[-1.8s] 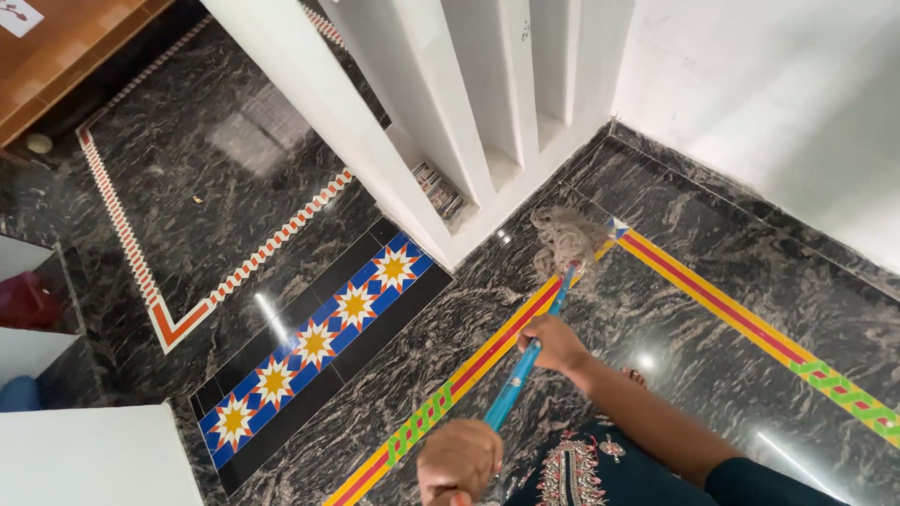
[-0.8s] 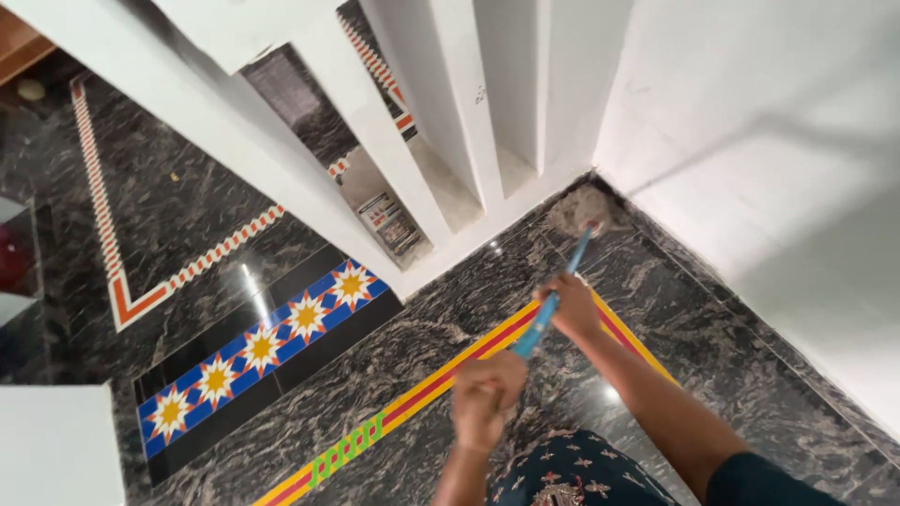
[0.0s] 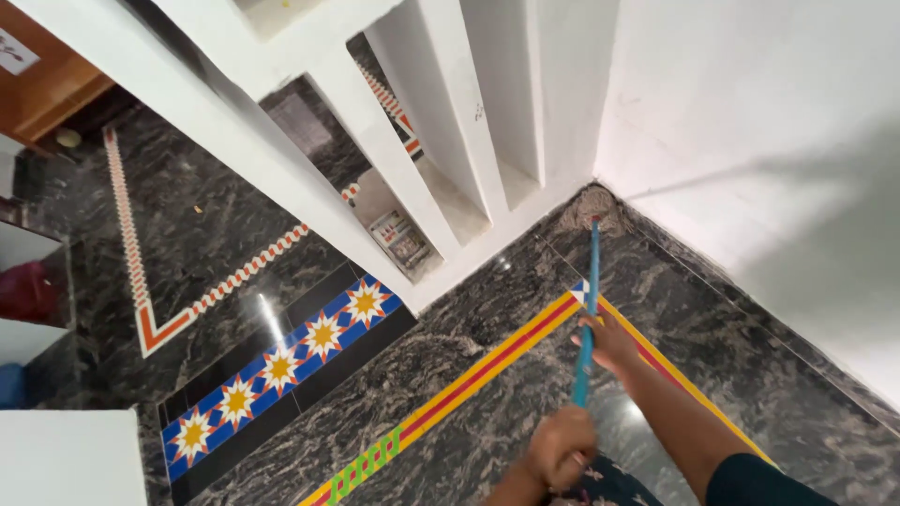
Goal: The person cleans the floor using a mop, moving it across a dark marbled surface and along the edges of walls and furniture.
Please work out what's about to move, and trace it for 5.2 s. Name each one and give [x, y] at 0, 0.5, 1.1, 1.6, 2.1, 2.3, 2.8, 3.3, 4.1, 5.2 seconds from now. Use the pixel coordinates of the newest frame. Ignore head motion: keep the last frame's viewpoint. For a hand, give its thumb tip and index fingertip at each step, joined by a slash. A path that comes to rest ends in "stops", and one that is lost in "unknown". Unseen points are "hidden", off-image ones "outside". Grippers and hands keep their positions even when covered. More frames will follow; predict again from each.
string mop with blue handle: [593, 288] [572, 353] [631, 293] [652, 239] [678, 256] [693, 275] [753, 367] [810, 479] outside outside
left hand: [589, 462]/[584, 460] [440, 460]/[473, 455] [709, 472]/[675, 468] [661, 414]/[637, 423] [604, 381]/[605, 402] [553, 399]/[552, 413] [515, 415]/[521, 422] [590, 462]/[583, 488] outside outside
right hand: [569, 339]/[578, 321] [535, 368]/[542, 361] [605, 322]/[618, 333] [608, 285]/[617, 284] [628, 302]/[627, 298] [629, 321]/[627, 315] [668, 389]/[670, 381] [722, 449]/[726, 438] [495, 504]/[491, 496] outside

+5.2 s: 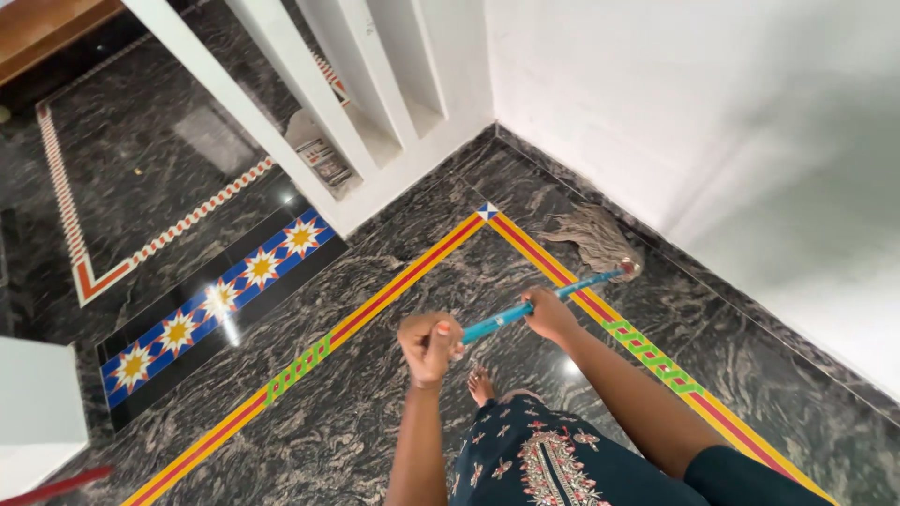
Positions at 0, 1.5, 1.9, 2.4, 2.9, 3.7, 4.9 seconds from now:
string mop with blue handle: [565, 292] [371, 426] [412, 334] [425, 287] [336, 408] [323, 419] [270, 437]
left hand: [443, 322]/[451, 344] outside [348, 487]/[347, 493] [409, 378]/[409, 385] outside outside outside
right hand: [528, 312]/[525, 305] [374, 433]/[386, 437] [419, 363]/[423, 356] [435, 372]/[422, 326] [325, 444]/[326, 427] [332, 433]/[353, 441] outside/[269, 487]

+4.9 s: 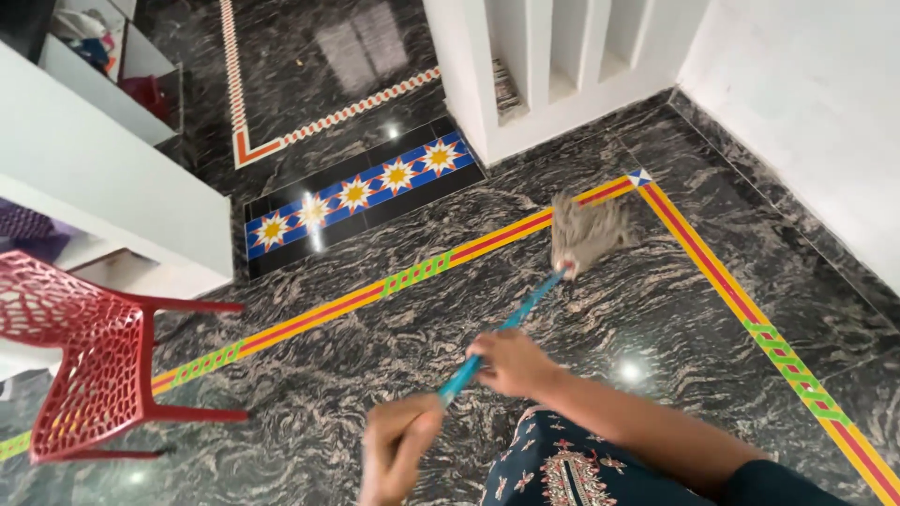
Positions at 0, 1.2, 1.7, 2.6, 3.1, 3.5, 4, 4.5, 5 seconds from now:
string mop with blue handle: [523, 309] [539, 252] [541, 260] [520, 311] [505, 245] [501, 298] [506, 385] [477, 285] [470, 272]
left hand: [427, 418]/[427, 418] [559, 349]/[550, 350] [561, 356]/[558, 361] [619, 427]/[614, 418] [554, 322]/[547, 324] [533, 395]/[526, 407] outside [563, 357]/[562, 345] [562, 341]/[557, 345]
right hand: [472, 379]/[477, 360] [536, 310]/[535, 286] [546, 323]/[535, 297] [527, 348]/[540, 359] [523, 312]/[517, 277] [476, 346]/[493, 347] [466, 433]/[488, 432] [491, 311]/[492, 305] [510, 325]/[499, 293]

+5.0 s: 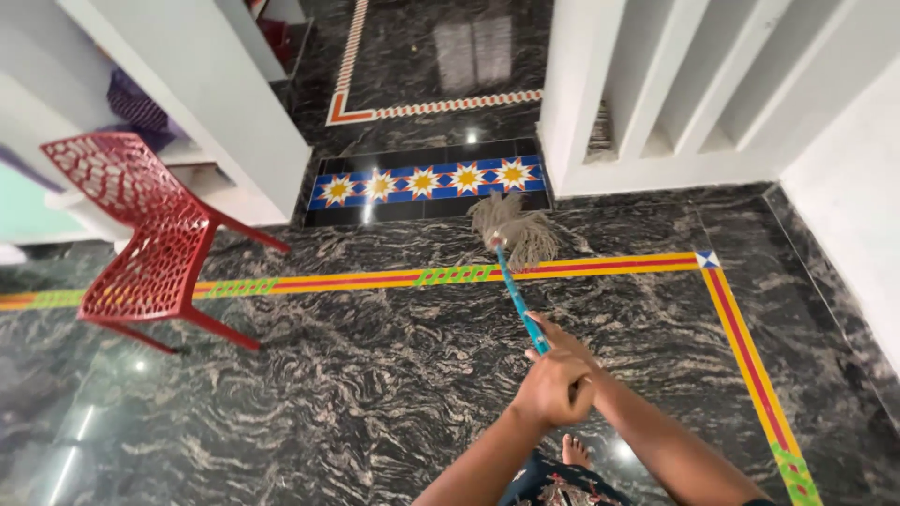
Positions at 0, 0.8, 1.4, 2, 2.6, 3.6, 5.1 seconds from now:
string mop with blue handle: [513, 290] [442, 405] [428, 287] [399, 324] [358, 388] [339, 246] [233, 381]
left hand: [584, 386]/[578, 388] outside/[434, 494] [484, 363]/[491, 355] [440, 403]/[448, 404] outside [359, 342]/[361, 340] [170, 477]/[172, 495]
right hand: [533, 354]/[533, 320] [427, 497]/[430, 472] [453, 345]/[450, 325] [411, 381]/[413, 369] [345, 450]/[372, 439] [350, 311]/[356, 305] [250, 441]/[265, 430]

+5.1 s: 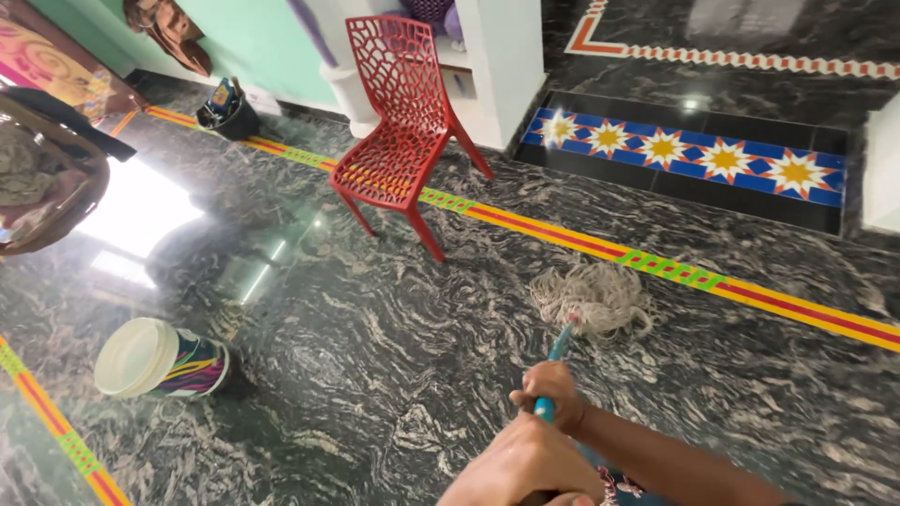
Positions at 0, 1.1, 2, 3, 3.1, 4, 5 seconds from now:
string mop with blue handle: [557, 350] [521, 292] [527, 427] outside outside outside outside
left hand: [586, 485]/[559, 490] [558, 388]/[560, 390] outside outside outside outside outside
right hand: [512, 395]/[535, 395] [498, 340]/[516, 339] [465, 454]/[466, 448] outside outside outside outside

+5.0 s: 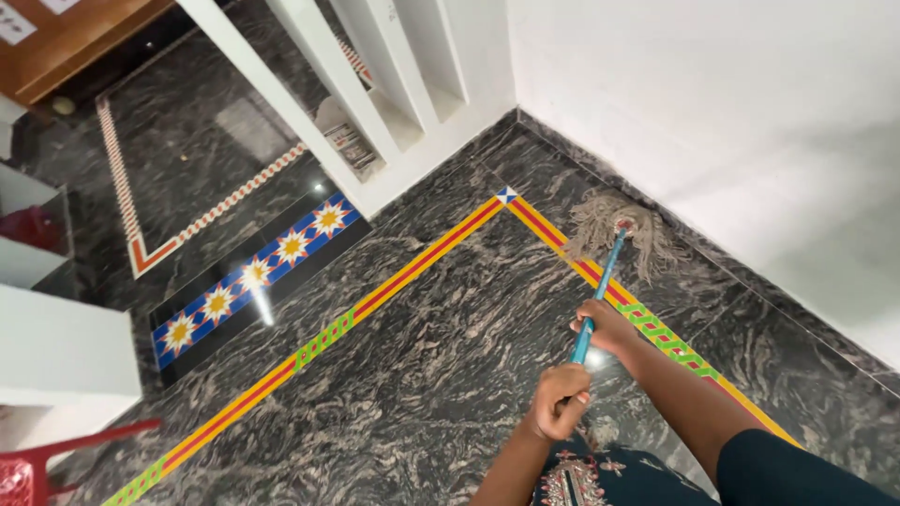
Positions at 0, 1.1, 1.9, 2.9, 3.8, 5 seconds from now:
string mop with blue handle: [605, 281] [633, 498] [849, 335] outside outside outside
left hand: [587, 394]/[572, 399] outside outside outside outside outside
right hand: [572, 325]/[581, 320] outside [764, 363]/[768, 360] [874, 459]/[861, 442] outside outside

